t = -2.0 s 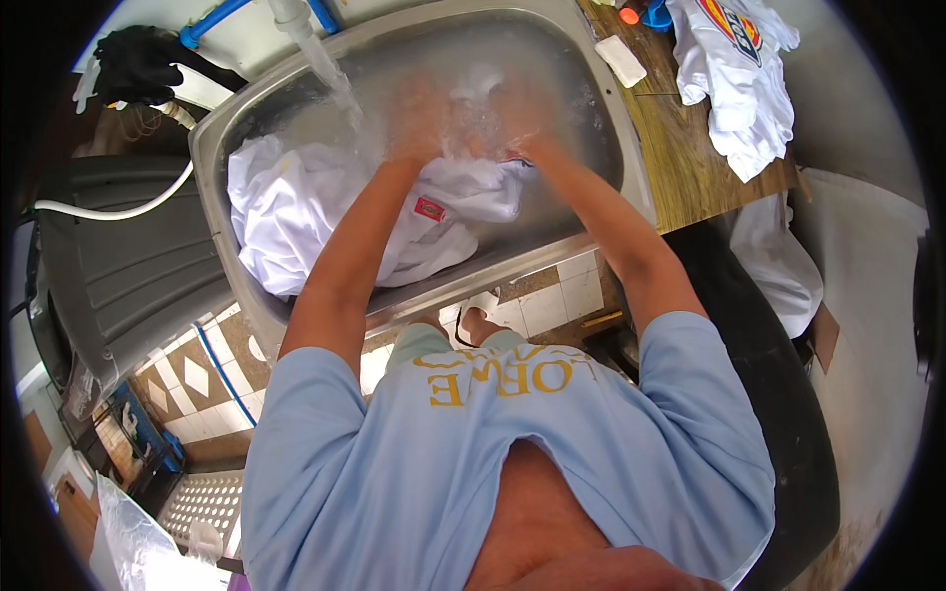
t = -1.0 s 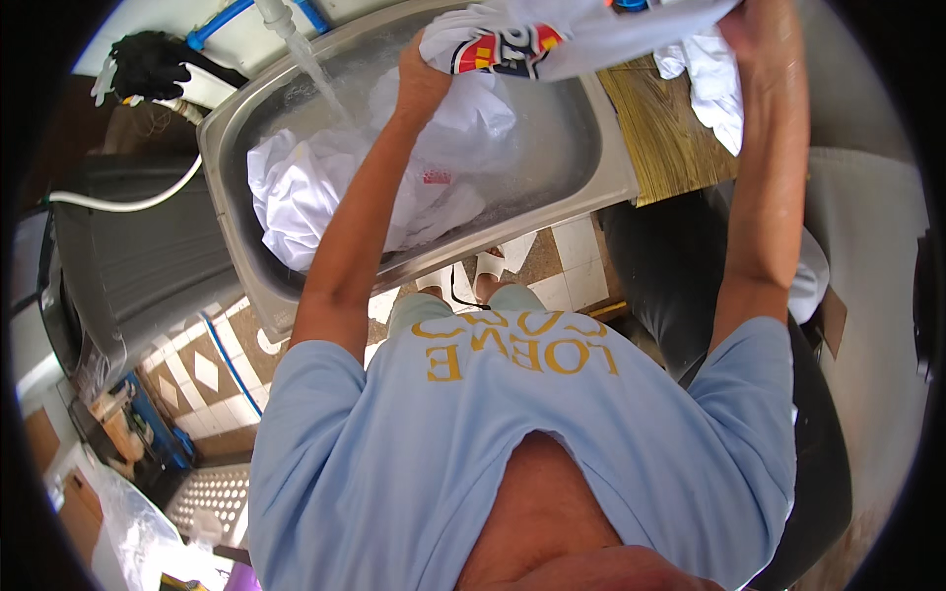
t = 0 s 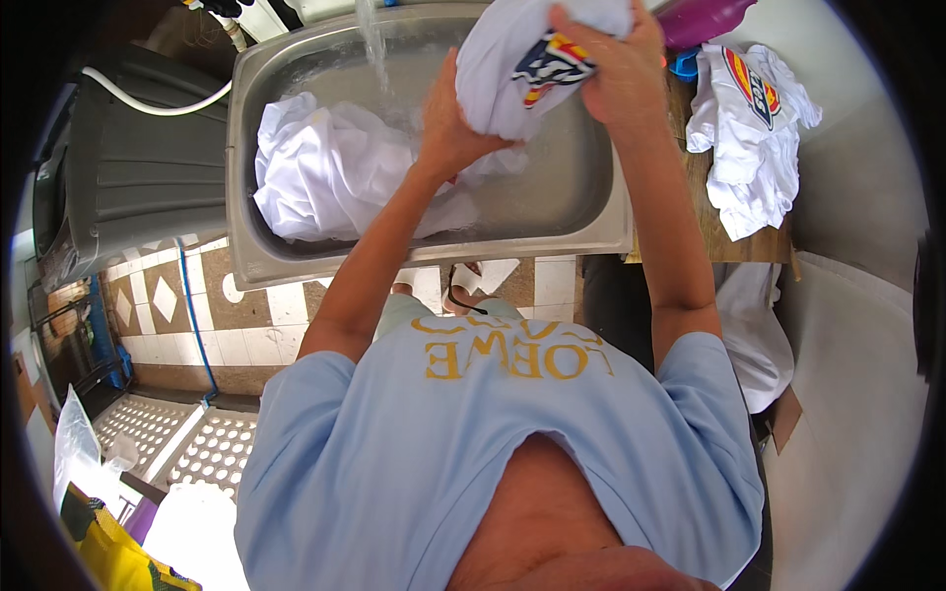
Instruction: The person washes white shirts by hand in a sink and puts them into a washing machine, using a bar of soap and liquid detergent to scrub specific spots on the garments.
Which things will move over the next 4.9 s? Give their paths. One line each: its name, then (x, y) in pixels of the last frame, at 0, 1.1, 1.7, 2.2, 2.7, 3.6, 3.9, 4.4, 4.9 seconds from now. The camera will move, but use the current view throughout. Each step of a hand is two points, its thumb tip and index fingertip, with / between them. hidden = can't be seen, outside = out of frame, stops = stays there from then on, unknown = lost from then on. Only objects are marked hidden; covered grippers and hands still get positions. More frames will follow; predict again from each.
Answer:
white T-shirt with colorful logo: (529, 62) (494, 121) (551, 138) (483, 132) (464, 160) (202, 413) (216, 400) (182, 361) (155, 337)
left hand: (512, 138)/(461, 59) (446, 105)/(453, 97) (535, 139)/(540, 116) (558, 171)/(554, 167) (506, 214)/(510, 196) (189, 428)/(189, 425) (201, 417)/(205, 415) (168, 369)/(173, 373) (154, 329)/(155, 330)
right hand: (564, 8)/outside (580, 92)/(525, 57) (510, 83)/(486, 85) (463, 127)/(468, 133) (433, 160)/(432, 153) outside outside unknown

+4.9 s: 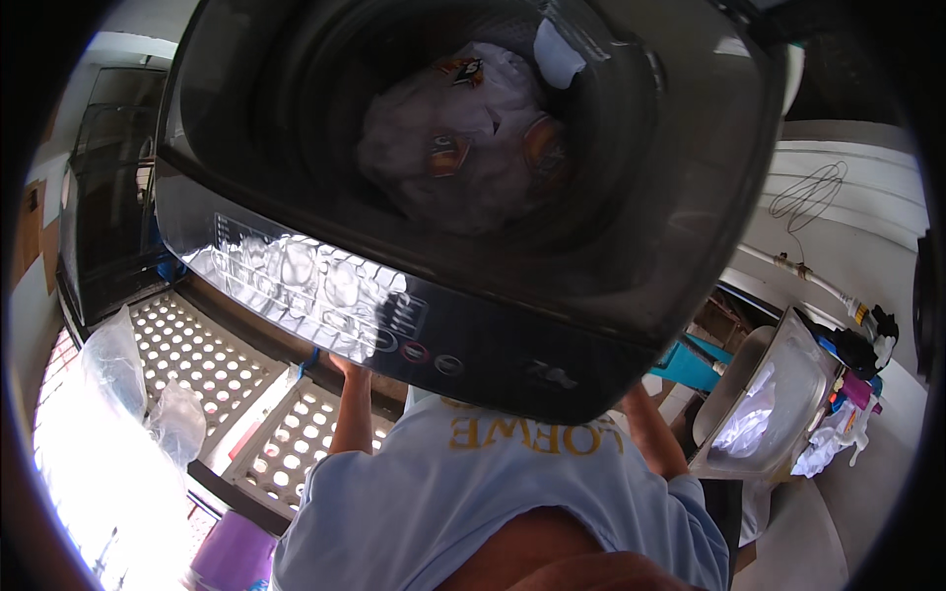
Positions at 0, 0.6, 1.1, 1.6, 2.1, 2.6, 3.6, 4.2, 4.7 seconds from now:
white T-shirt with colorful logo: (377, 365) (367, 323) (403, 443) (383, 451) (262, 462) (162, 448) (111, 202) (137, 212) (111, 226)
left hand: (347, 328)/(341, 324) (366, 326)/(354, 318) (398, 461)/(369, 456) (359, 420)/(362, 407) (189, 432)/(200, 426) (90, 456)/(98, 443) (120, 205)/(127, 190) (102, 236)/(99, 233) (59, 269)/(64, 267)
right hand: (574, 353)/(575, 340) (471, 302)/(463, 309) (446, 430)/(420, 391) (392, 491)/(362, 456) (300, 470)/(270, 443) (134, 420)/(130, 398) (47, 192)/(57, 178) (143, 89)/(140, 87) (102, 69)/(101, 62)

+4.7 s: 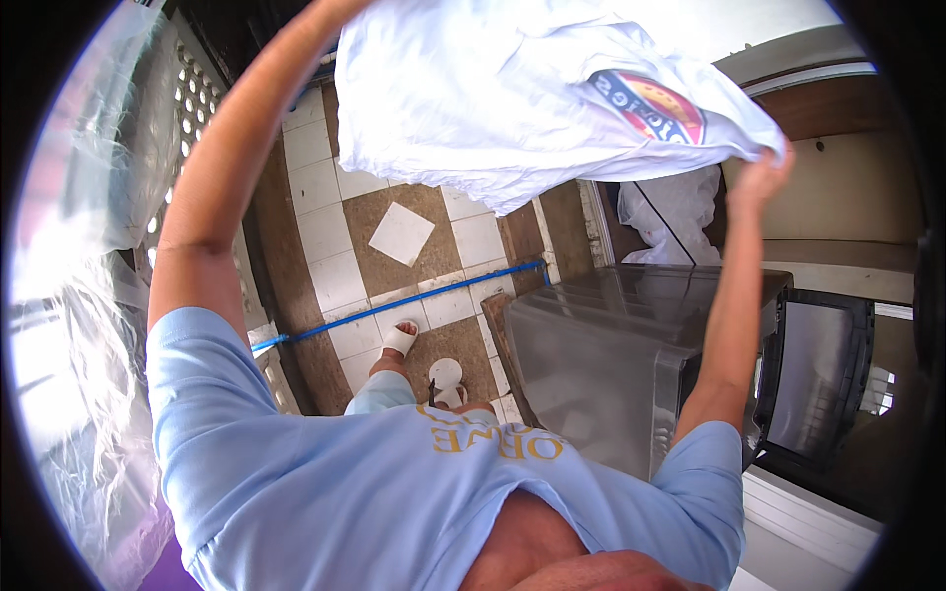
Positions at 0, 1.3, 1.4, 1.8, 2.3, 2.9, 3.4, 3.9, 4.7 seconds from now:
white T-shirt with colorful logo: (532, 103) (510, 140) (527, 146) (548, 148) (567, 182) (574, 221) (640, 301) (798, 358) (719, 470)
left hand: outside (469, 156)/(458, 136) (463, 153)/(462, 143) (489, 122)/(486, 112) (530, 92)/(550, 81) (595, 134)/(614, 99) (514, 313)/(504, 257) (854, 366)/(849, 327) (733, 443)/(736, 436)
right hand: (748, 145)/(748, 131) (624, 51)/(599, 41) (641, 65)/(621, 54) (694, 131)/(677, 117) (739, 177)/(724, 158) (654, 203)/(626, 196) (697, 264)/(666, 259) unknown

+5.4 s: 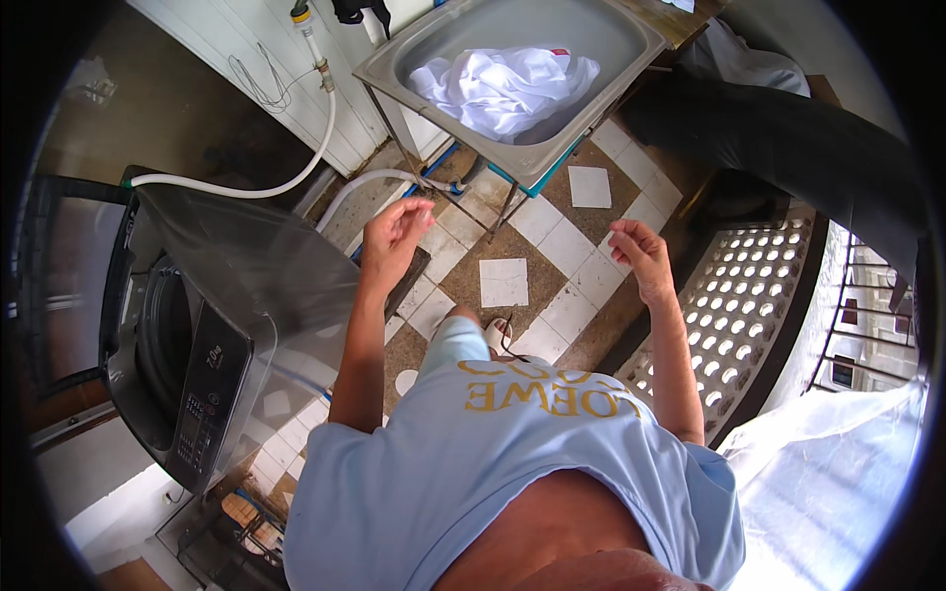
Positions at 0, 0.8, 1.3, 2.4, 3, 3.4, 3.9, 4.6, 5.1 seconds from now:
white shirt with red tag: (503, 89) (516, 72) (530, 27) (524, 54) (531, 43) (547, 46) (553, 35) (554, 25) (564, 15)
small yellow sticker: hidden (463, 59) (491, 25) (515, 34) hidden hidden hidden (486, 25) (509, 2)
left hand: (423, 210)/(427, 204) (453, 62)/(454, 59) (468, 27)/(470, 33) (492, 28)/(491, 49) (556, 16)/(550, 24) (533, 12)/(528, 15) (540, 8)/(539, 9) outside/(492, 7) outside/(500, 3)
right hand: (616, 234)/(609, 229) (500, 38)/(486, 36) outside/(506, 9) (518, 13)/(511, 19) (524, 12)/(521, 20) (514, 2)/(508, 10) (521, 4)/(518, 10) outside/(507, 2) outside

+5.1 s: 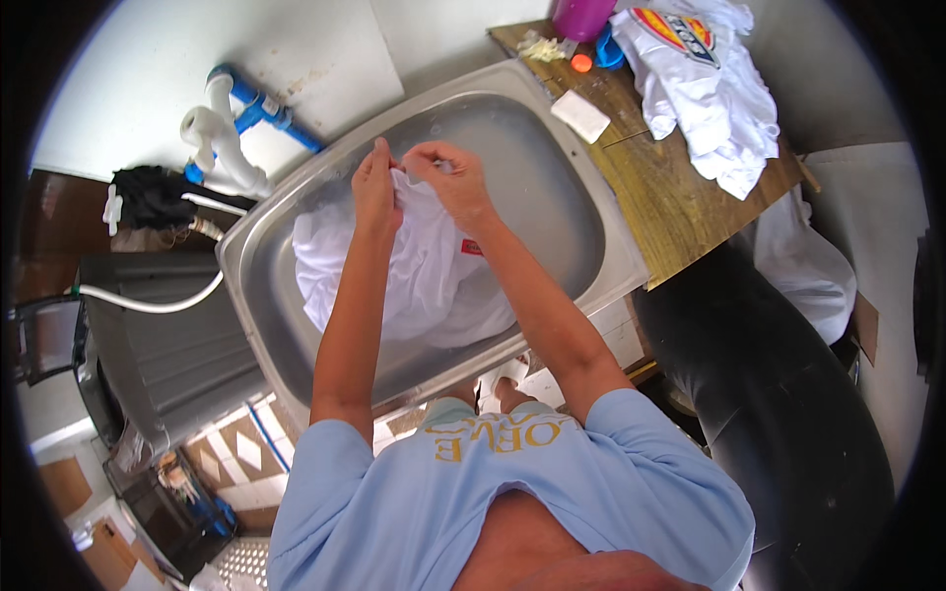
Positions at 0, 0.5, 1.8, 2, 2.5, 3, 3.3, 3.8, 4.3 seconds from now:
white shirt with red tag: (411, 263) (429, 233) (410, 266) (403, 266) (410, 262) (392, 249) (393, 247) (394, 252) (415, 263)
small yellow sticker: (401, 165) (551, 44) hidden hidden hidden hidden hidden hidden hidden
left hand: (381, 137)/(394, 161) (441, 89)/(446, 111) (466, 151)/(450, 170) (474, 152)/(461, 160) (477, 157)/(470, 160) (489, 157)/(484, 158) (491, 168)/(475, 173) (509, 164)/(501, 171) (460, 146)/(456, 153)
right hand: (411, 154)/(410, 152) (553, 51)/(553, 32) (470, 155)/(448, 157) (462, 167)/(440, 168) (473, 144)/(449, 147) (477, 175)/(457, 168) (490, 154)/(473, 166) (491, 140)/(475, 156) (485, 142)/(458, 155)

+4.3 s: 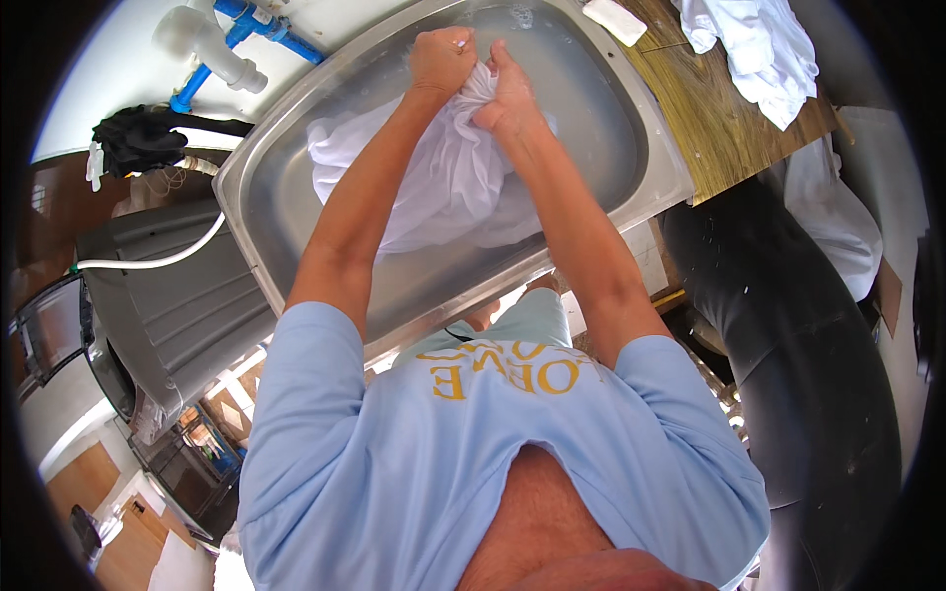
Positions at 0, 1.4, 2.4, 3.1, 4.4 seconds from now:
white shirt with red tag: (436, 170) (410, 145) (435, 157) (439, 155) (438, 167)
left hand: (482, 46)/(478, 53) (553, 65)/(532, 82) (459, 24)/(451, 48) (435, 19)/(426, 51) (500, 41)/(488, 50)
right hand: (509, 43)/(479, 56) (485, 48)/(466, 49) (488, 42)/(481, 59) (511, 23)/(485, 45) (497, 25)/(474, 42)

